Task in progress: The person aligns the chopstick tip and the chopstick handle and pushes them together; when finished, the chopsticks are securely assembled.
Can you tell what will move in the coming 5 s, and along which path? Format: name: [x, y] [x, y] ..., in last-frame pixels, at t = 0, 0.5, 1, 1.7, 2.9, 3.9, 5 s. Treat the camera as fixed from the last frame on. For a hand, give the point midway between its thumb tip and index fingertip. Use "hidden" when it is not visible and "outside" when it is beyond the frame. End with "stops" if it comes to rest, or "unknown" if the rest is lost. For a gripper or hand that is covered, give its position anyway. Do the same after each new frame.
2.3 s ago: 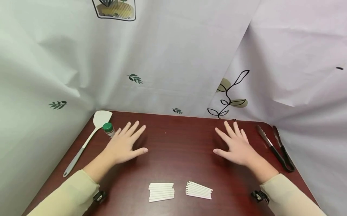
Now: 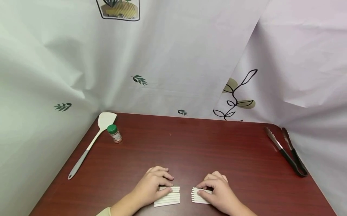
white chopstick handle: [169, 188] [169, 188] [170, 184] [177, 193] [178, 197] [181, 196] [177, 190]
white chopstick tip: [204, 190] [205, 190] [204, 185] hidden hidden hidden [196, 173]
left hand: [170, 191] [169, 192] [171, 188] [178, 197] [180, 201] [180, 200] [176, 195]
right hand: [195, 195] [196, 195] [195, 188] [193, 197] [189, 202] [188, 201] [195, 173]

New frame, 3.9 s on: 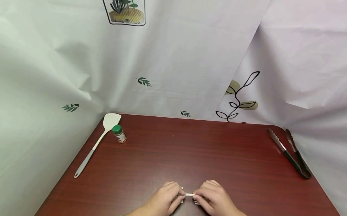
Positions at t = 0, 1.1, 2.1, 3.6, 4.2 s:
white chopstick handle: [184, 194] [180, 188] [167, 176] [154, 164] [153, 161]
white chopstick tip: hidden [199, 173] [171, 153] [157, 145] [156, 143]
left hand: [183, 199] [179, 194] [164, 181] [153, 168] [152, 165]
right hand: [191, 200] [198, 172] [167, 149] [151, 143] [151, 141]

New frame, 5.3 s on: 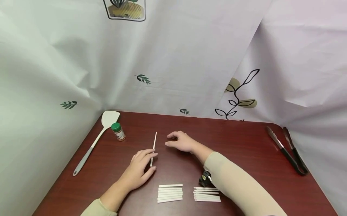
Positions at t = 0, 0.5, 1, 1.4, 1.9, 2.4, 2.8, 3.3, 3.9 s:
left hand: [153, 163] [167, 177] [173, 187] [174, 189] [174, 190] [174, 191] stops
right hand: [164, 142] [185, 154] [195, 165] [198, 171] [198, 185] [198, 189] [198, 192] [197, 196] [198, 197]

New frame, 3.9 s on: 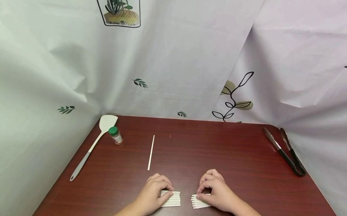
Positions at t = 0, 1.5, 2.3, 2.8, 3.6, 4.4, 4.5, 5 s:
white chopstick handle: [169, 192] [179, 195] [180, 195] [178, 194] [182, 184] [173, 172] [170, 169] [164, 166]
white chopstick tip: [204, 194] [201, 199] [202, 196] [203, 197] [201, 167] [178, 148] [175, 146] [167, 145]
left hand: [171, 196] [179, 198] [180, 200] [182, 201] [182, 190] [171, 182] [168, 178] [163, 177]
right hand: [195, 200] [187, 199] [189, 200] [189, 200] [200, 164] [176, 145] [174, 144] [163, 144]

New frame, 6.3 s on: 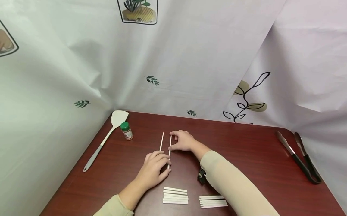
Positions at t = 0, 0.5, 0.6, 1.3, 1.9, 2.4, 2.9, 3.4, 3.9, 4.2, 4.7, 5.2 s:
white chopstick handle: [176, 190] [176, 190] [176, 190] [176, 190] [176, 190] [176, 190] [176, 190] [176, 190] [177, 192] [177, 192] [179, 187] [184, 190]
left hand: [168, 170] [167, 169] [167, 169] [171, 173] [182, 189] [182, 190] [182, 195] [181, 196] [181, 197] [180, 197] [182, 191] [186, 193]
right hand: [166, 142] [166, 141] [166, 140] [184, 154] [198, 174] [203, 185] [201, 200] [201, 204] [201, 204] [201, 204] [200, 196] [197, 199]

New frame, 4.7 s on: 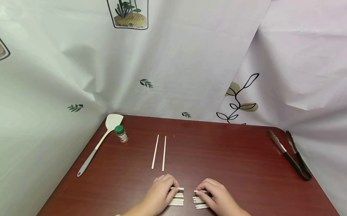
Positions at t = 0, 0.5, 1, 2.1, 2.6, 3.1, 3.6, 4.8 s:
white chopstick handle: [173, 188] [178, 191] [180, 191] [182, 194] [183, 195] [184, 194] [185, 195] [183, 188]
white chopstick tip: [205, 191] [203, 195] [203, 196] [204, 198] [205, 199] [206, 197] [205, 199] [205, 182]
left hand: [176, 192] [181, 193] [182, 195] [183, 198] [183, 199] [183, 198] [184, 201] [182, 193]
right hand: [194, 196] [191, 199] [191, 200] [190, 200] [190, 201] [192, 199] [190, 201] [200, 185]

